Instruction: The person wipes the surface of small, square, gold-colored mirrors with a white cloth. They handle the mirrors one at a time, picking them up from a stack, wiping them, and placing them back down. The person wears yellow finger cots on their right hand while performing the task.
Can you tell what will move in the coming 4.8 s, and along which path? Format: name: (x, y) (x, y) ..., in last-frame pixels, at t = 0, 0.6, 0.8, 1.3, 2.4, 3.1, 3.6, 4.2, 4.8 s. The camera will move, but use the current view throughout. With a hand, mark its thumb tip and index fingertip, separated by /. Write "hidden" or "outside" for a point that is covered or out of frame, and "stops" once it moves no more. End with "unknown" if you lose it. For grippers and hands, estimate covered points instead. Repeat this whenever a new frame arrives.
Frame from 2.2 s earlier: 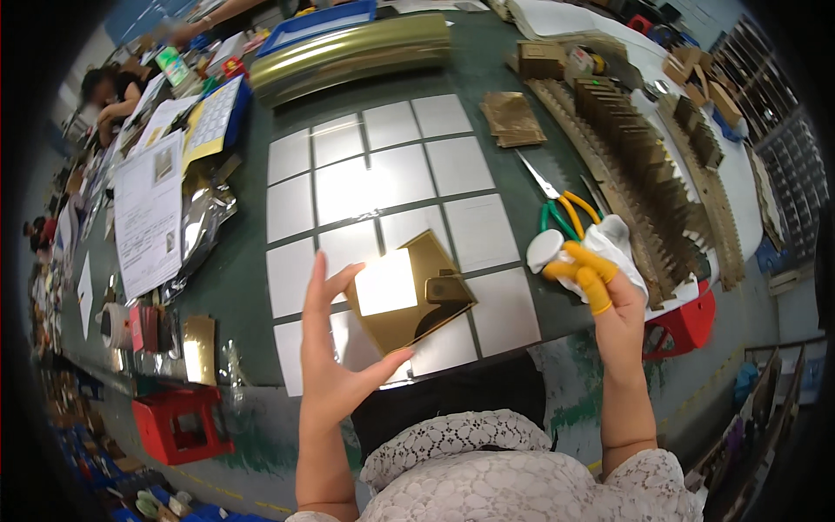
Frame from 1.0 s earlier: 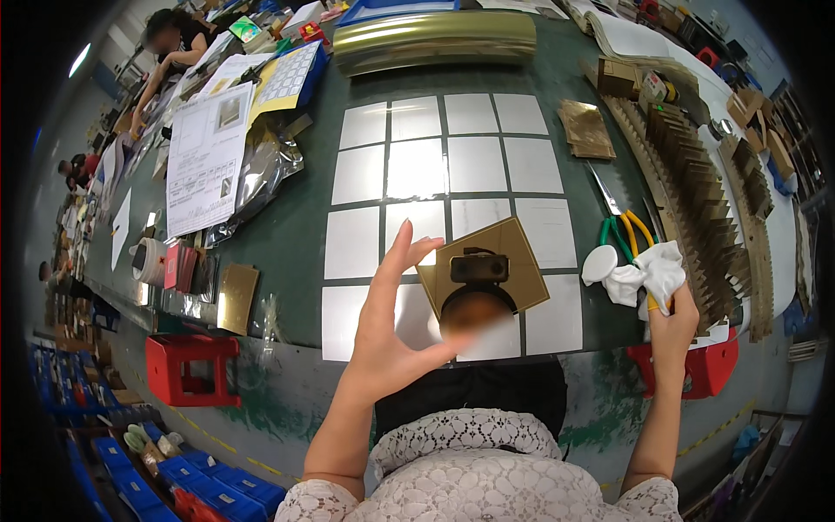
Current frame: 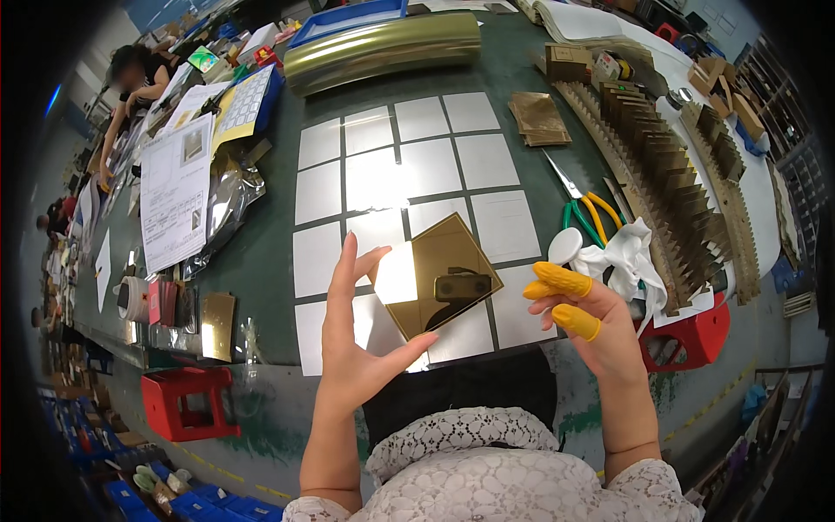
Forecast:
square gold mirror: (436, 277) (435, 276) (436, 279) (438, 280) (435, 282) (437, 284) (429, 287) (457, 300) (460, 315)
small white cloth: (591, 262) (591, 262) (591, 262) (591, 262) (591, 262) (591, 262) (591, 263) (479, 334) (481, 334)
left hand: (430, 338)/(351, 232) (441, 337)/(356, 235) (440, 339)/(356, 236) (441, 342)/(356, 236) (439, 338)/(364, 237) (441, 339)/(370, 239) (430, 341)/(356, 239) (450, 359)/(400, 241) (454, 363)/(410, 249)
right hand: (557, 315)/(541, 270) (505, 347)/(495, 323) (482, 355)/(474, 322) (467, 337)/(453, 295) (473, 347)/(453, 307) (486, 353)/(465, 308) (585, 272)/(596, 249) (481, 353)/(488, 323) (492, 355)/(488, 332)

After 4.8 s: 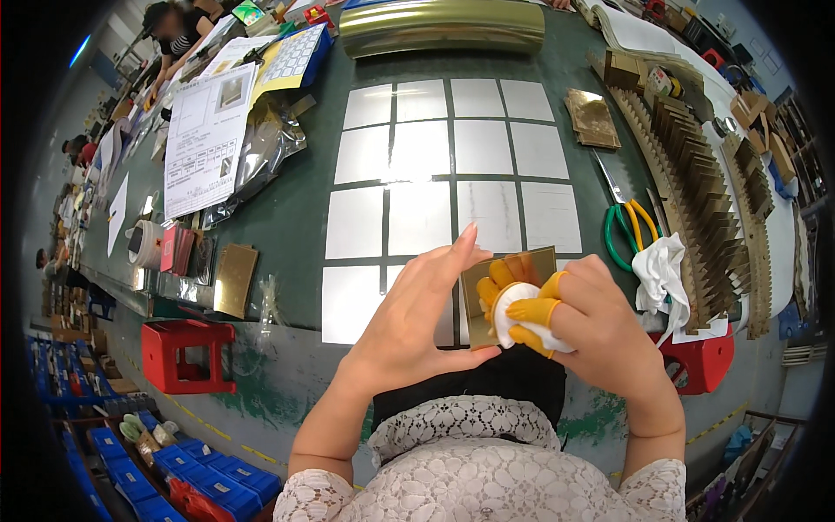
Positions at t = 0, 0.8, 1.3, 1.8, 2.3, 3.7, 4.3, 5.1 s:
square gold mirror: (510, 296) (487, 283) (484, 281) (493, 286) (492, 286) (486, 277) (477, 277) (492, 281)
small white cloth: (526, 320) (618, 276) (621, 274) (624, 272) (613, 281) (624, 282) stops
white wiping cloth: (659, 268) (659, 268) (659, 268) (659, 268) (659, 268) (674, 268) (670, 278) (625, 308)
left hand: (490, 347)/(476, 220) (472, 344)/(421, 208) (468, 341)/(410, 206) (473, 348)/(420, 210) (471, 345)/(416, 214) (468, 338)/(405, 209) (465, 340)/(401, 211) (474, 342)/(416, 212)
right hand: (531, 342)/(535, 318) (608, 289)/(617, 265) (617, 283)/(623, 264) (617, 289)/(627, 263) (604, 297)/(619, 274) (670, 290)/(673, 284) (679, 301)/(685, 291) (597, 336)/(600, 322)

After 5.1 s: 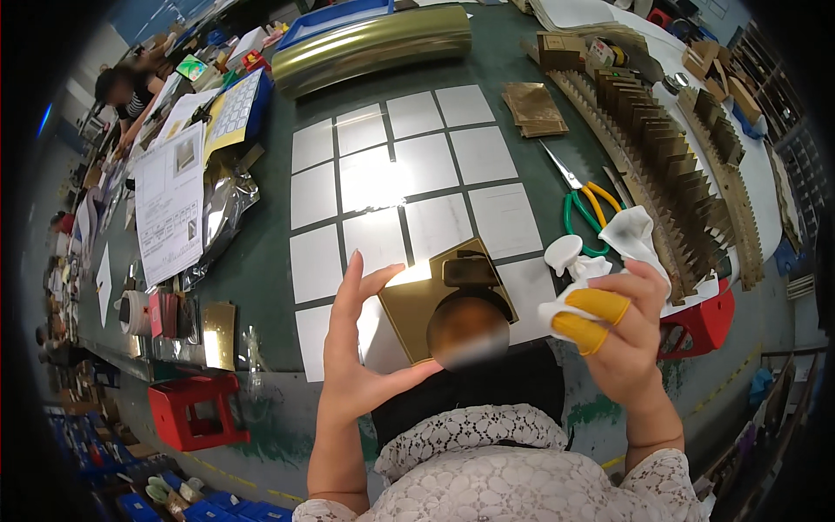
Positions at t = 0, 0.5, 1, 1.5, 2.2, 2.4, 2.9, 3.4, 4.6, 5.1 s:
square gold mirror: (446, 301) (454, 316) (449, 312) (453, 306) (462, 305) (449, 304) (441, 306) (440, 305) (446, 307) (450, 318)
white wiping cloth: (571, 313) (541, 272) (536, 294) (526, 296) (471, 304) (488, 297) (555, 268) (575, 256) (515, 270) (481, 260)
left hand: (443, 362)/(357, 251) (447, 372)/(374, 258) (448, 368)/(370, 255) (450, 361)/(382, 252) (456, 361)/(404, 247) (447, 360)/(381, 249) (438, 360)/(367, 251) (439, 361)/(369, 253) (447, 360)/(384, 256) (454, 367)/(385, 259)
right hand: (568, 334)/(566, 321) (537, 321)/(534, 320) (532, 351)/(520, 344) (528, 347)/(523, 341) (484, 364)/(472, 358) (499, 355)/(483, 347) (555, 314)/(549, 300) (575, 298)/(564, 276) (519, 332)/(507, 317) (493, 316)/(485, 306)

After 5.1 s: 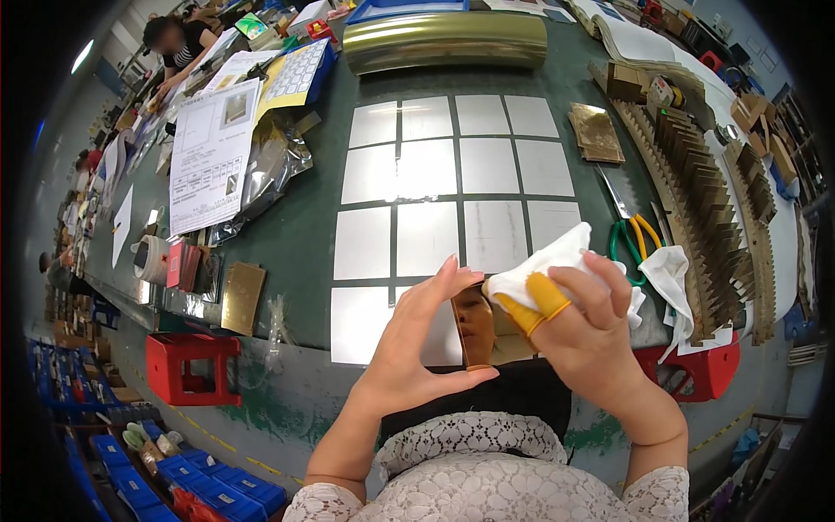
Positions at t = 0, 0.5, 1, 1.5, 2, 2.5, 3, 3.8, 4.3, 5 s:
square gold mirror: (502, 321) (500, 316) (500, 311) (485, 296) (493, 289) (569, 260) (621, 191) (637, 88) (629, 86) (629, 86)
white wiping cloth: (541, 270) (606, 259) (641, 264) (660, 264) (653, 277) stops
left hand: (491, 370)/(454, 252) (483, 368)/(436, 251) (483, 367)/(430, 244) (472, 356)/(412, 233) (478, 349)/(420, 222) (530, 315)/(507, 173) (584, 242)/(601, 114) (618, 104)/(645, 63) (608, 114)/(641, 66) (428, 92)/(438, 33)
right hand: (539, 326)/(535, 315) (595, 297)/(591, 277) (636, 289)/(641, 270) (662, 289)/(662, 271) (647, 302)/(656, 274) (642, 310)/(661, 286) (636, 312)/(649, 296) (635, 325)/(642, 317) (627, 328)/(636, 314) (755, 227)/(786, 230)

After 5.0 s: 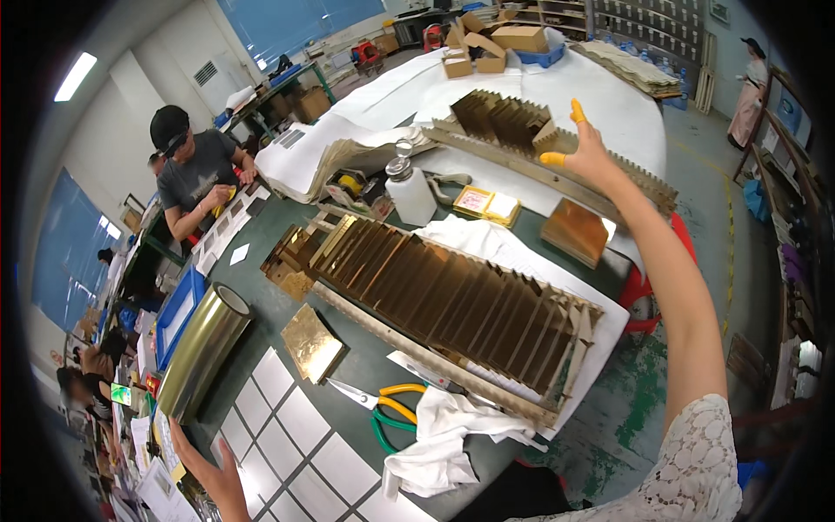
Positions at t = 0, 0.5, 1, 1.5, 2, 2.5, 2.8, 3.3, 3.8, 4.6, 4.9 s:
square gold mirror: (555, 142) (544, 118) (490, 291) outside outside outside outside outside outside outside outside
left hand: (210, 444)/(172, 421) (209, 490)/(174, 472) outside/(386, 515) outside outside outside outside outside outside outside outside
right hand: (543, 158)/(575, 103) (531, 133)/(559, 85) outside/(415, 442) outside/(379, 492) outside/(371, 504) outside/(369, 507) outside/(375, 506) outside/(368, 501) outside/(369, 498) outside/(374, 491) outside/(378, 494)

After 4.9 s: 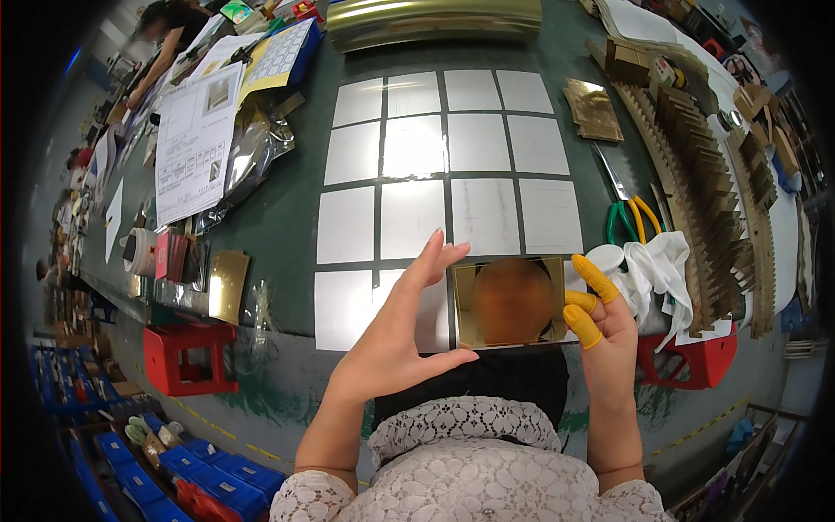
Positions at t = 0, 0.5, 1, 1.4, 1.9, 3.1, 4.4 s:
square gold mirror: (509, 303) (504, 305) (525, 215) (633, 54) (641, 67) (632, 66) (632, 66)
square gold mirror: hidden hidden hidden hidden hidden (787, 230) (528, 299)
left hand: (476, 359)/(436, 228) (474, 360)/(431, 230) (473, 271)/(450, 153) (598, 76)/(627, 21) (613, 93)/(654, 60) (526, 220)/(548, 188) (458, 282)/(482, 270)
right hand: (567, 313)/(576, 266) (562, 316)/(571, 266) (615, 304)/(635, 263) (644, 302)/(663, 286) (732, 346)/(745, 332) (774, 241)/(802, 223) (598, 314)/(605, 265)

